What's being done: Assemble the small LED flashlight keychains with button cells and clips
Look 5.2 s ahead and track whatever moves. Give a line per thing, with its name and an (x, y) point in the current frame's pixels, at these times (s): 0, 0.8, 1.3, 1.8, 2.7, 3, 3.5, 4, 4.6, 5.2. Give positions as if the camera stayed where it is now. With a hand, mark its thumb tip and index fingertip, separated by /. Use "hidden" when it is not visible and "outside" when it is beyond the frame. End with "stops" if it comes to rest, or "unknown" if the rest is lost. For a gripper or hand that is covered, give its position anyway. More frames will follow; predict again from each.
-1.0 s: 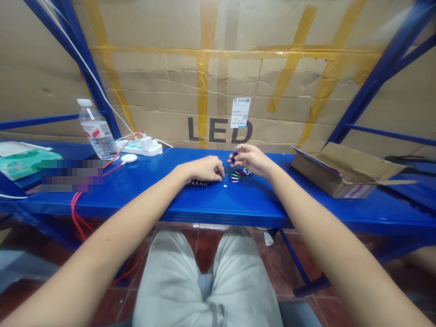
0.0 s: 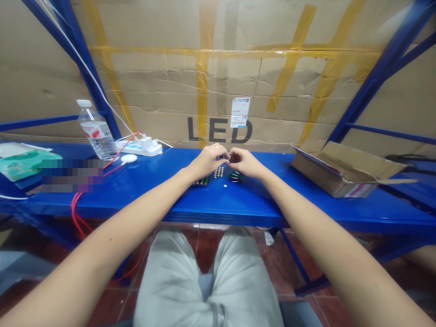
purple mini flashlight: (230, 158) (230, 159) (230, 159) (231, 158) (229, 159) (225, 157) (198, 143) (201, 144) (211, 152) (216, 152)
left hand: (228, 160)/(229, 161) (214, 176)/(216, 177) (218, 180)/(219, 181) (220, 177)/(221, 180) (226, 162)/(229, 160) (225, 160)/(225, 158) (197, 137)/(200, 132) (208, 146)/(209, 143) (217, 155)/(218, 153) (218, 152)/(217, 155)
right hand: (228, 166)/(229, 161) (229, 165)/(232, 158) (229, 165)/(231, 159) (229, 165)/(231, 159) (229, 168)/(228, 162) (224, 166)/(227, 158) (213, 162)/(208, 160) (214, 150)/(214, 150) (221, 152)/(219, 153) (221, 154)/(224, 160)

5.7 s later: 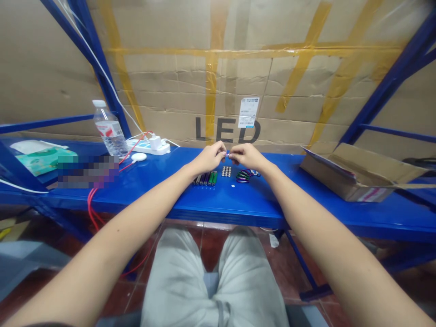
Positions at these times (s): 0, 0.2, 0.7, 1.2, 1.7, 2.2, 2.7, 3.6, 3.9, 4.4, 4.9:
purple mini flashlight: (225, 153) (226, 154) (227, 155) (228, 155) (222, 150) (223, 148) (226, 150) (231, 156) (231, 157) (230, 153) (234, 155)
keychain clip with purple end cap: hidden hidden hidden (242, 176) (242, 176) (238, 177) (240, 160) (237, 158) (239, 157) (241, 157) (243, 161)
left hand: (226, 153)/(226, 154) (226, 155)/(227, 155) (226, 155)/(225, 156) (228, 156)/(226, 158) (222, 151)/(223, 151) (223, 150)/(223, 150) (224, 151)/(225, 151) (232, 159)/(235, 160) (233, 159)/(235, 159) (227, 158)/(228, 153) (233, 154)/(235, 152)
right hand: (229, 156)/(233, 162) (228, 157)/(233, 162) (228, 156)/(234, 161) (232, 160)/(235, 159) (246, 178)/(246, 178) (240, 181)/(239, 182) (233, 158)/(237, 155) (235, 161)/(235, 158) (237, 164)/(232, 159) (241, 154)/(236, 153) (235, 155)/(233, 160)

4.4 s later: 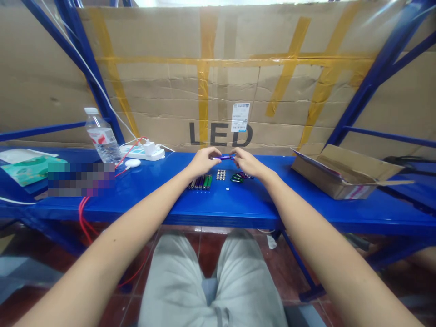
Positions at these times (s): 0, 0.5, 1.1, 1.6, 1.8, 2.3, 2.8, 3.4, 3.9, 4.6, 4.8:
left hand: (221, 161)/(222, 157) (226, 158)/(228, 156) (200, 130)/(222, 138) (198, 130)/(221, 138) (199, 130)/(221, 138) (199, 131)/(223, 139) (200, 131)/(223, 139) (199, 131)/(223, 140) (199, 130)/(223, 140) (207, 133)/(224, 142) (225, 159)/(224, 160)
right hand: (234, 157)/(230, 156) (228, 158)/(227, 164) (229, 162)/(229, 164) (230, 164)/(230, 165) (230, 164)/(230, 165) (231, 164)/(230, 165) (231, 165)/(230, 164) (231, 164)/(230, 164) (230, 164)/(229, 163) (229, 163)/(228, 164) (226, 163)/(224, 165)

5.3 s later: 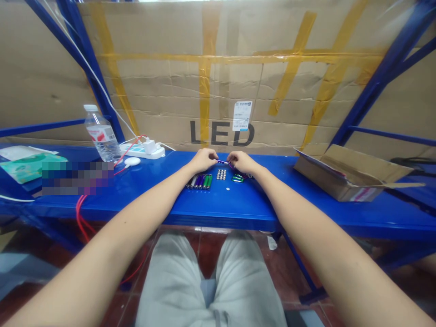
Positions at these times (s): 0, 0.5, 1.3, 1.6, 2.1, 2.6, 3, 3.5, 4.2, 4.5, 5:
green mini flashlight: (210, 181) (210, 181) (210, 181) (210, 181) (210, 181) (210, 181) (215, 179) (235, 167) (239, 164) stops
left hand: (217, 161)/(218, 161) (217, 165)/(219, 165) (216, 167)/(220, 166) (215, 166)/(219, 165) (210, 172)/(211, 174) (209, 174)/(210, 176) (211, 174)/(212, 177) (219, 176)/(223, 179) (216, 175)/(224, 181) (218, 177)/(227, 183) (230, 185)/(230, 187)
right hand: (234, 163)/(227, 162) (229, 166)/(227, 164) (234, 170)/(228, 169) (233, 170)/(228, 168) (231, 166)/(228, 168) (214, 181)/(210, 184) (212, 186)/(223, 185) (240, 172)/(246, 174) (242, 168)/(249, 168) (242, 167)/(247, 168) (242, 168)/(238, 164)

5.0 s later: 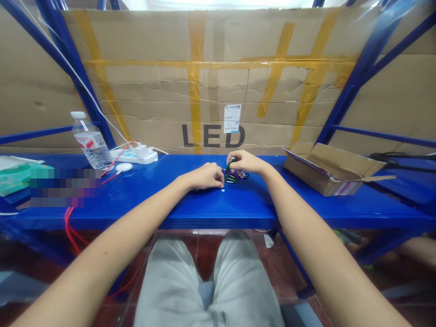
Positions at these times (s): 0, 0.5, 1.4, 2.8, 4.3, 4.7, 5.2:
left hand: (223, 186)/(222, 188) (221, 185)/(223, 187) (221, 163)/(223, 163) (217, 176)/(221, 177) (216, 167)/(225, 166) (211, 176)/(216, 178) (213, 183)/(214, 183)

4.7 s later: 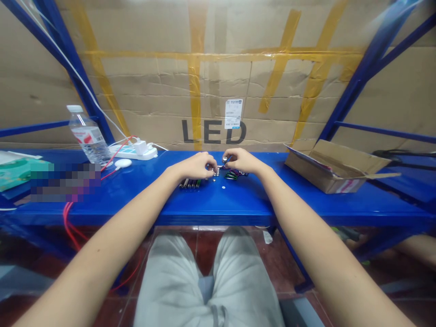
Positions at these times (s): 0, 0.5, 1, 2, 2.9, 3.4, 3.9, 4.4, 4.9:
green mini flashlight: (225, 161) (226, 162) (224, 160) (221, 160) (204, 146) (210, 154) (217, 158) stops
left hand: (211, 173)/(216, 175) (213, 180)/(215, 180) (219, 160)/(219, 160) (220, 164)/(221, 160) (211, 150)/(212, 144) (218, 157)/(218, 155) (216, 157)/(218, 160) stops
right hand: (228, 165)/(224, 162) (228, 166)/(223, 164) (226, 167)/(222, 165) (223, 168)/(221, 164) (218, 155)/(217, 157) (220, 154)/(220, 154) (221, 158)/(223, 164) (220, 160)/(227, 165) (222, 160)/(228, 166)

